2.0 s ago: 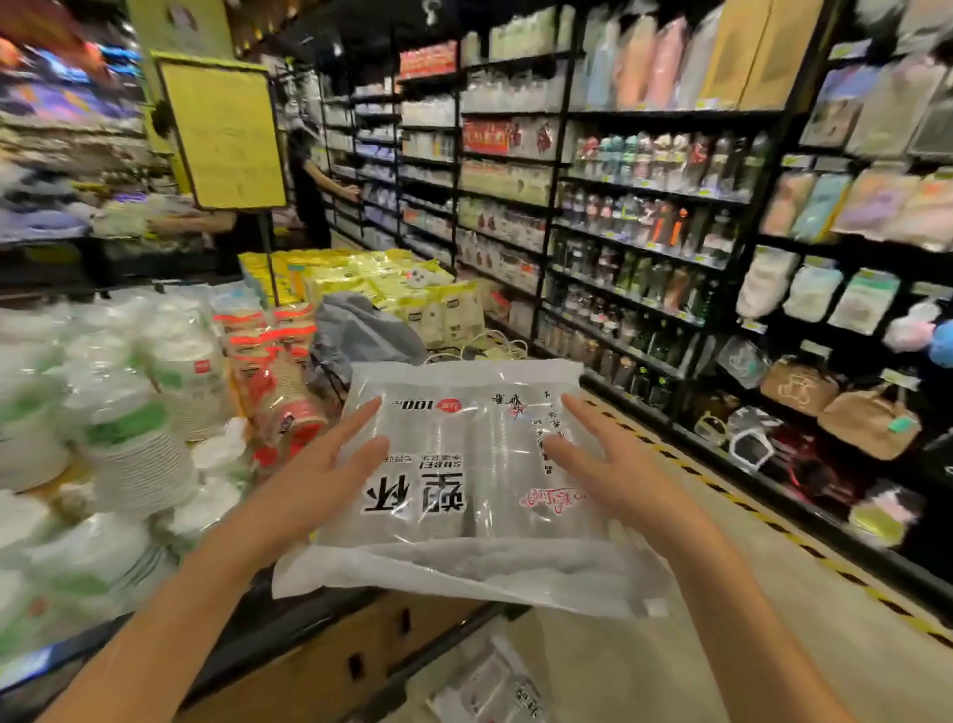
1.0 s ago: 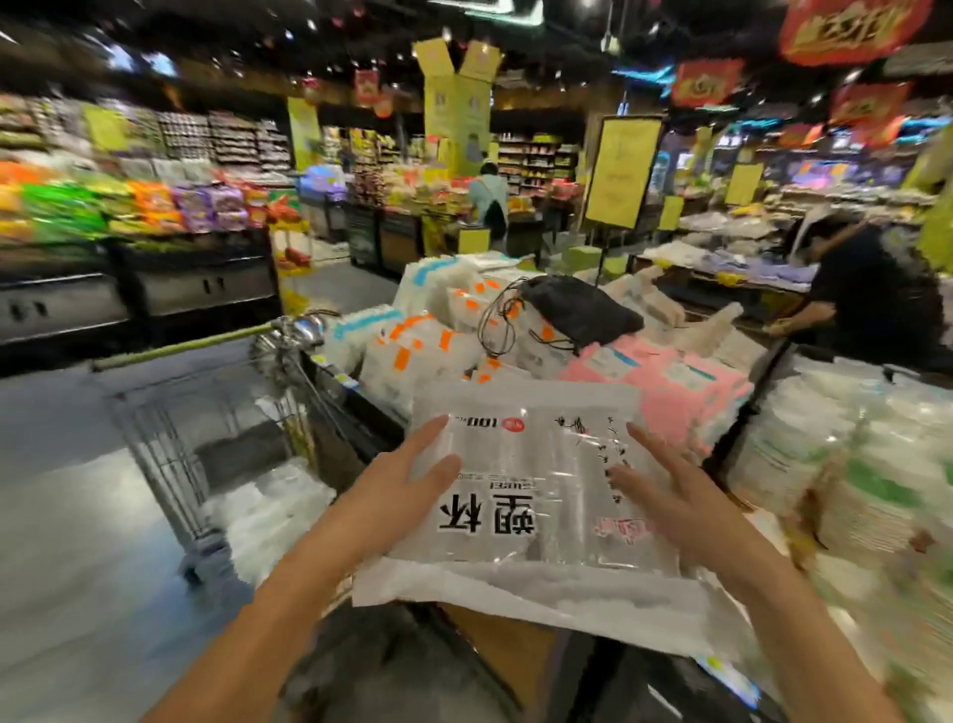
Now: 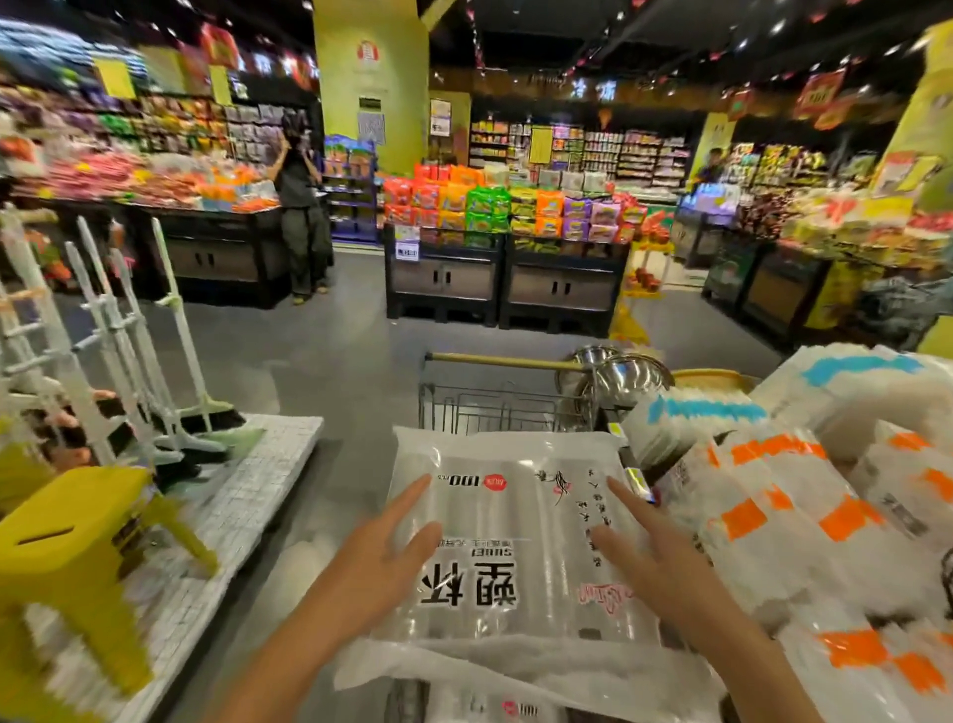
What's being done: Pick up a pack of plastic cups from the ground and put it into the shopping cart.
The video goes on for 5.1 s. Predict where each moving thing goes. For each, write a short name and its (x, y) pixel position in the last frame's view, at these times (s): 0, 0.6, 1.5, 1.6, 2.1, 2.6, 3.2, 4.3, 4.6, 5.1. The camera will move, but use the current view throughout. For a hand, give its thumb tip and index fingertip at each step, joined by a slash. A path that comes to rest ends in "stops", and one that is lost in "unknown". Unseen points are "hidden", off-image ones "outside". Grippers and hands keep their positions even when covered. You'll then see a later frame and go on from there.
clear pack of plastic cups: (514, 559) (502, 524) (500, 676) (501, 671) (487, 643) stops
left hand: (443, 524)/(436, 469) (461, 498)/(453, 463) (465, 662)/(459, 622) (467, 653)/(459, 617) (484, 482)/(477, 478) (369, 421)/(354, 410) unknown
right hand: (594, 527)/(605, 474) (555, 502)/(570, 469) (535, 665)/(550, 627) (538, 658)/(552, 617) (539, 481)/(537, 473) (436, 398)/(430, 382) outside unknown

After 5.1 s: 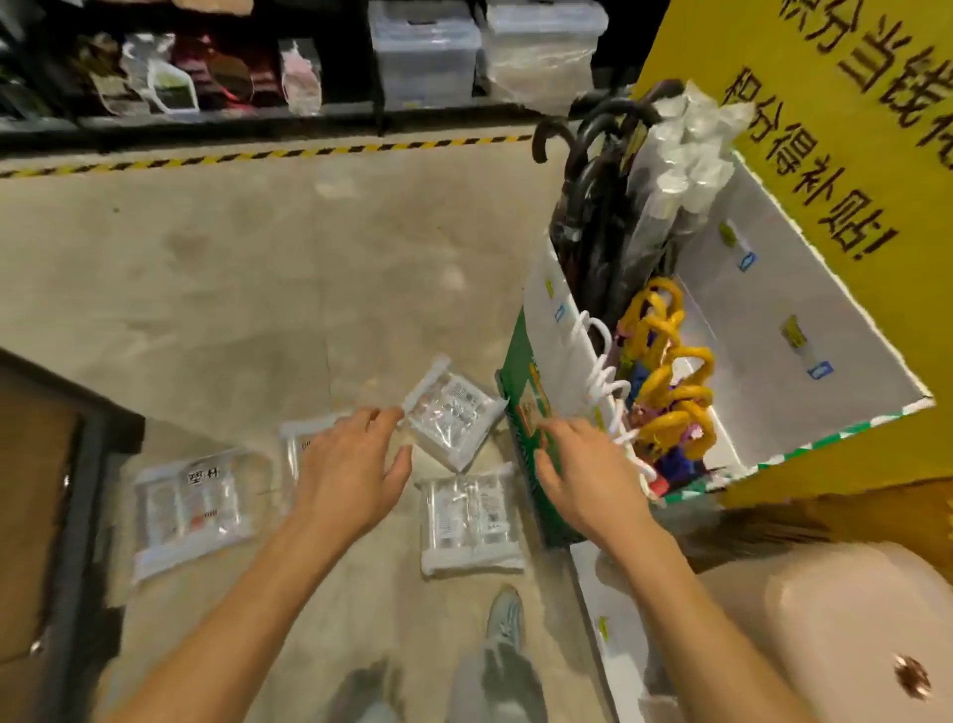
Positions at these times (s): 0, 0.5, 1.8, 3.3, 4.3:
clear pack of plastic cups: (471, 520) (471, 520) (182, 177) hidden hidden
left hand: (407, 449)/(398, 427) (433, 505)/(428, 481) outside unknown
right hand: (539, 452)/(540, 429) (502, 508)/(505, 488) (242, 104)/(251, 5) unknown

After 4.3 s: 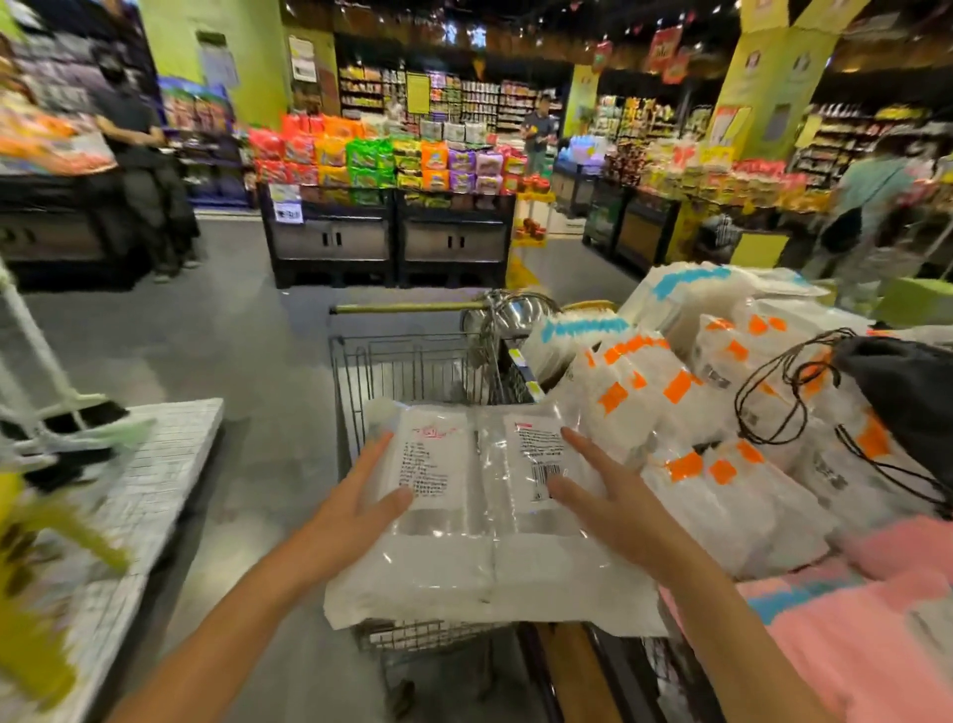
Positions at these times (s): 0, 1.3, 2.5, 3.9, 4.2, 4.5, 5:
clear pack of plastic cups: (479, 510) (431, 470) (427, 460) stops
left hand: (410, 482)/(391, 423) (404, 458)/(394, 437) (301, 324)/(282, 330) unknown
right hand: (548, 471)/(557, 420) (455, 451)/(460, 434) (344, 319)/(336, 313) unknown

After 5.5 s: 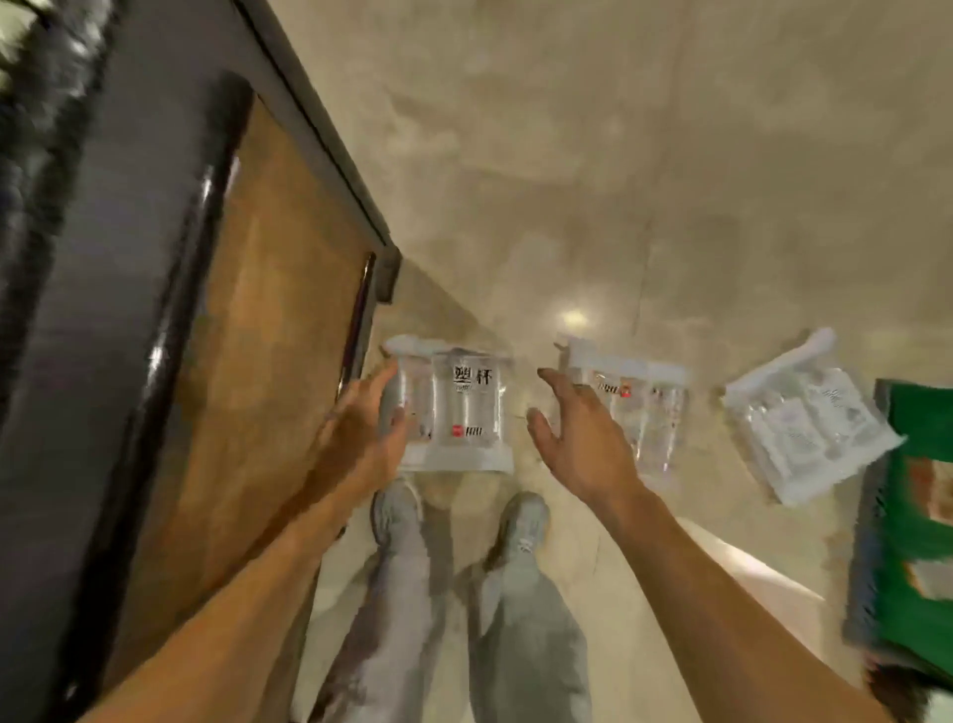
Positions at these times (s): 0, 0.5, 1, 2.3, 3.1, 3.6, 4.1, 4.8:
clear pack of plastic cups: (450, 405) (446, 405) (543, 326) hidden hidden hidden hidden hidden
left hand: (411, 401)/(396, 371) (421, 408)/(405, 377) (506, 305)/(492, 237) unknown
right hand: (532, 410)/(540, 371) (481, 418)/(492, 385) (625, 342)/(654, 279) unknown

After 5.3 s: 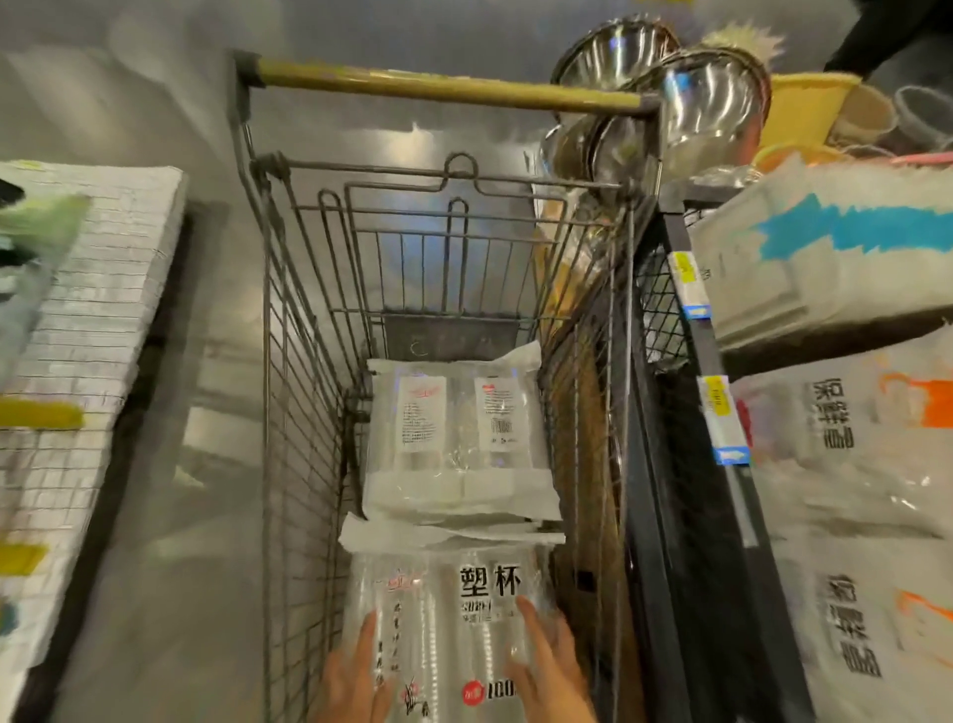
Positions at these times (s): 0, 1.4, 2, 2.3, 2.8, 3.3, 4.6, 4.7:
clear pack of plastic cups: (450, 626) (456, 544) stops

